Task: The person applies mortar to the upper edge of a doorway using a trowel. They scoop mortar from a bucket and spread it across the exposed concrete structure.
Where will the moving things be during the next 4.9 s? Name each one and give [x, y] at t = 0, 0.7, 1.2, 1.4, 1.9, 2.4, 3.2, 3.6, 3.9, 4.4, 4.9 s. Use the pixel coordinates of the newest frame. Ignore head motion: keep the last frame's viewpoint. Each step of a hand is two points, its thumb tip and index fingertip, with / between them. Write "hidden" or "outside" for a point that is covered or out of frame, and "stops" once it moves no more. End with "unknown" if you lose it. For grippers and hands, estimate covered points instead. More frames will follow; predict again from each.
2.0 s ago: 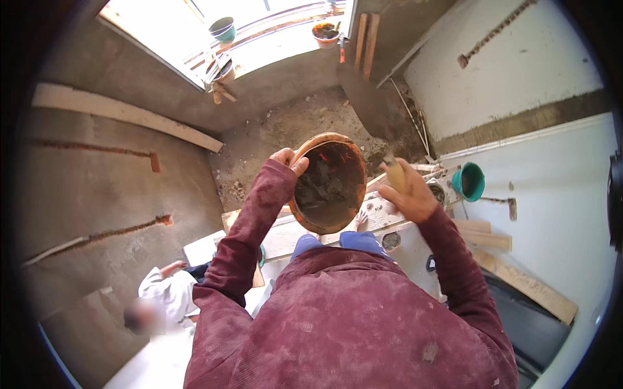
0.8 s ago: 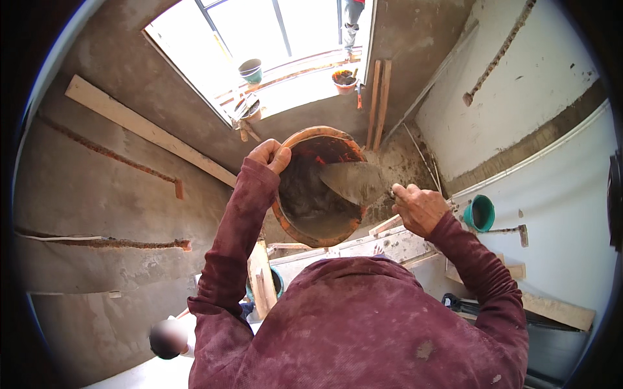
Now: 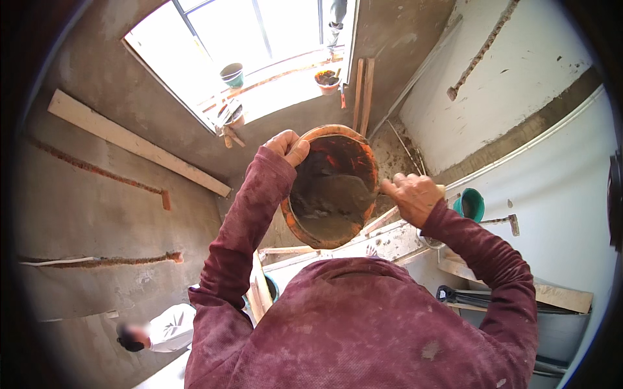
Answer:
orange mortar bucket: [330, 187] [343, 174] [388, 141] [444, 116] [569, 99] hidden hidden [582, 86] [579, 81] [541, 98] [504, 133]
wooden-handled trowel: [350, 194] [351, 180] [512, 144] hidden hidden hidden hidden hidden hidden [578, 172] [513, 159]
left hand: [306, 140]/[299, 154] [303, 136]/[301, 152] [364, 82]/[364, 88] [433, 49]/[436, 51] unknown
right hand: [399, 196]/[391, 187] [371, 215]/[371, 198] [508, 209]/[516, 194] [605, 231]/[604, 226] unknown

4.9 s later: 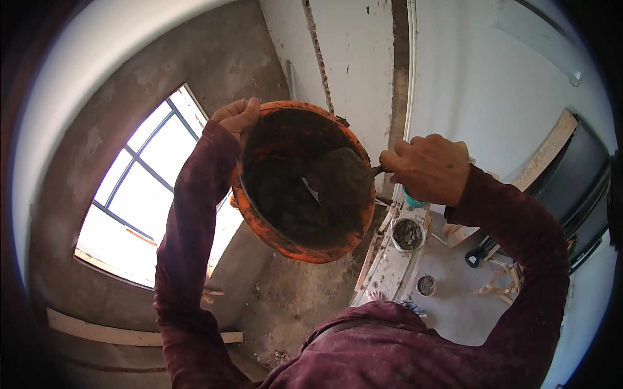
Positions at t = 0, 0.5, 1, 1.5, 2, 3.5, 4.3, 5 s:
orange mortar bucket: [304, 182] [318, 173] [318, 162] [324, 168] [329, 141] [287, 232] [285, 249] [265, 223]
wooden-handled trowel: [346, 176] [348, 183] outside hidden hidden [339, 218] [327, 253] [325, 190]
left hand: [256, 98]/[269, 111] [258, 113]/[268, 128] [263, 109]/[269, 123] [274, 114]/[282, 127] [276, 78]/[285, 94] [250, 183]/[258, 192] [237, 207]/[244, 220] [204, 178]/[217, 187]
right hand: [399, 175]/[400, 165] [391, 213]/[393, 193] [498, 38]/[512, 46] unknown

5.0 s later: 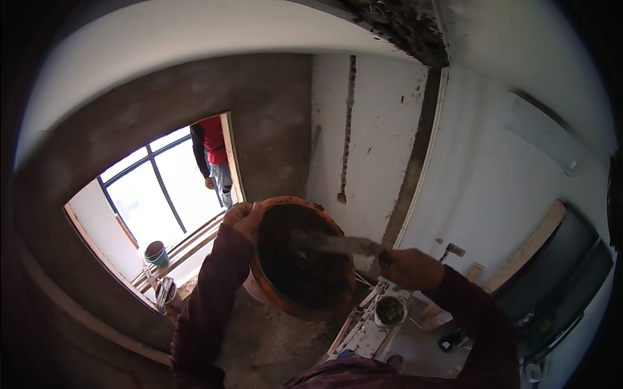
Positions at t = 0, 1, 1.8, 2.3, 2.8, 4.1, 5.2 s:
orange mortar bucket: [301, 258] [275, 278] [292, 190] [298, 190] [301, 182] [300, 267] [300, 264]
wooden-handled trowel: [349, 246] [329, 32] [338, 45] [348, 45] [372, 127] [306, 288] [382, 69]
left hand: [261, 203]/[267, 215] [227, 258]/[230, 268] [227, 144]/[240, 160] [242, 127]/[246, 145] [247, 119]/[251, 136] [262, 240]/[264, 231] [265, 256]/[262, 264]
right hand: [384, 273]/[386, 261] [347, 69]/[343, 82] [369, 71]/[362, 95] [372, 68]/[367, 90] [380, 142]/[386, 137] [340, 280]/[336, 275] [395, 95]/[383, 108]

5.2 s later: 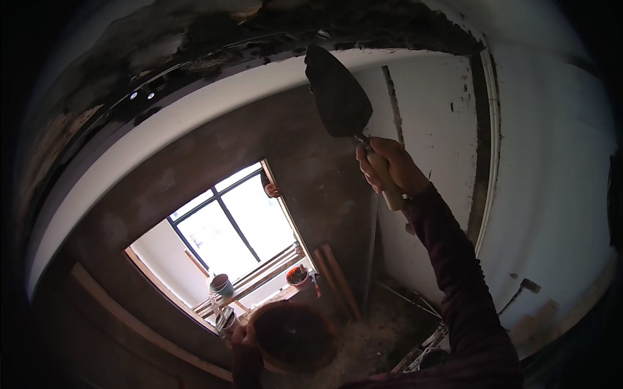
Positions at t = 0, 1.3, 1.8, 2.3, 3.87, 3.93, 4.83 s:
orange mortar bucket: [292, 336] [297, 360] [303, 362] [304, 360] [287, 351] [284, 351] [286, 365]
wooden-handled trowel: [343, 102] [349, 79] [339, 101] [358, 84] [324, 343] [320, 344] [306, 378]
left hand: [252, 327]/[253, 332] [257, 355]/[258, 361] [266, 357]/[268, 363] [268, 352]/[269, 359] [257, 335]/[261, 343] [255, 336]/[258, 344] [256, 347]/[256, 355]
right hand: [374, 137]/[362, 161] [378, 105]/[354, 118] [365, 130]/[342, 150] [382, 113]/[361, 127] [364, 339]/[362, 335] [361, 341]/[357, 337] [334, 364]/[326, 361]

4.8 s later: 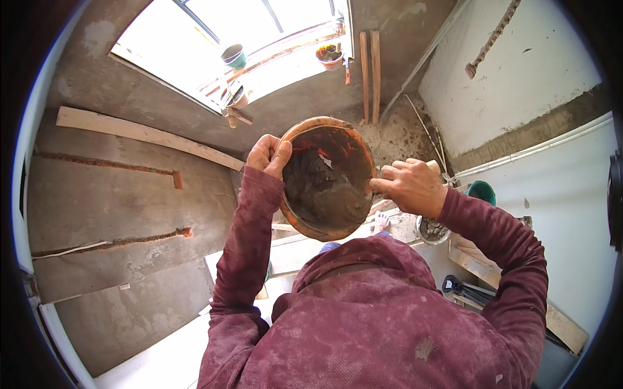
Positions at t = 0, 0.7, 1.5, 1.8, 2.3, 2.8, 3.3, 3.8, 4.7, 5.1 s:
orange mortar bucket: [327, 178] [300, 178] [319, 193] [318, 194] [322, 193] [322, 192] [324, 188] [305, 184] [337, 196] [353, 193]
wooden-handled trowel: [345, 201] outside hidden hidden hidden hidden hidden hidden [401, 206] [374, 196]
left hand: [287, 141]/[284, 155] [265, 165]/[266, 177] [268, 165]/[269, 173] [269, 164]/[270, 170] [269, 162]/[269, 166] [270, 164]/[270, 165] [272, 164]/[273, 162] [271, 172]/[273, 167] [301, 201]/[302, 193] [323, 196]/[319, 191]
right hand: [388, 193]/[380, 184] [539, 73]/[538, 64] unknown

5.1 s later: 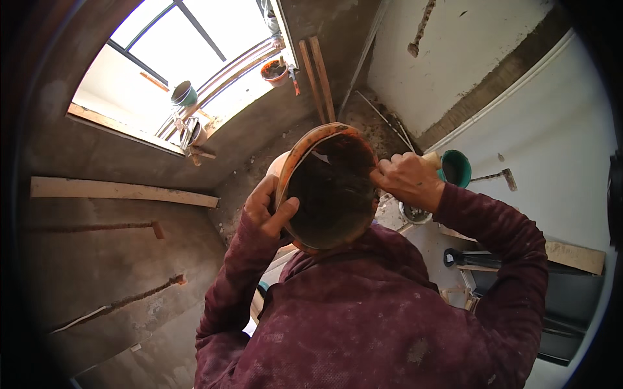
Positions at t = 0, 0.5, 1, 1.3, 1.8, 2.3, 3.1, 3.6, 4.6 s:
orange mortar bucket: [326, 189] [326, 185] [331, 171] [343, 170] [353, 173] [361, 187] [434, 127] [437, 149] [427, 175]
left hand: [297, 200]/[293, 197] [284, 196]/[279, 200] [284, 173]/[286, 185] [292, 169]/[291, 182] [305, 169]/[303, 181] [317, 173]/[317, 182] [395, 89]/[395, 102] [406, 99]/[400, 113] [400, 128]/[397, 139]
right hand: [385, 180]/[387, 177] [391, 203]/[392, 185] [604, 191]/[607, 180] unknown

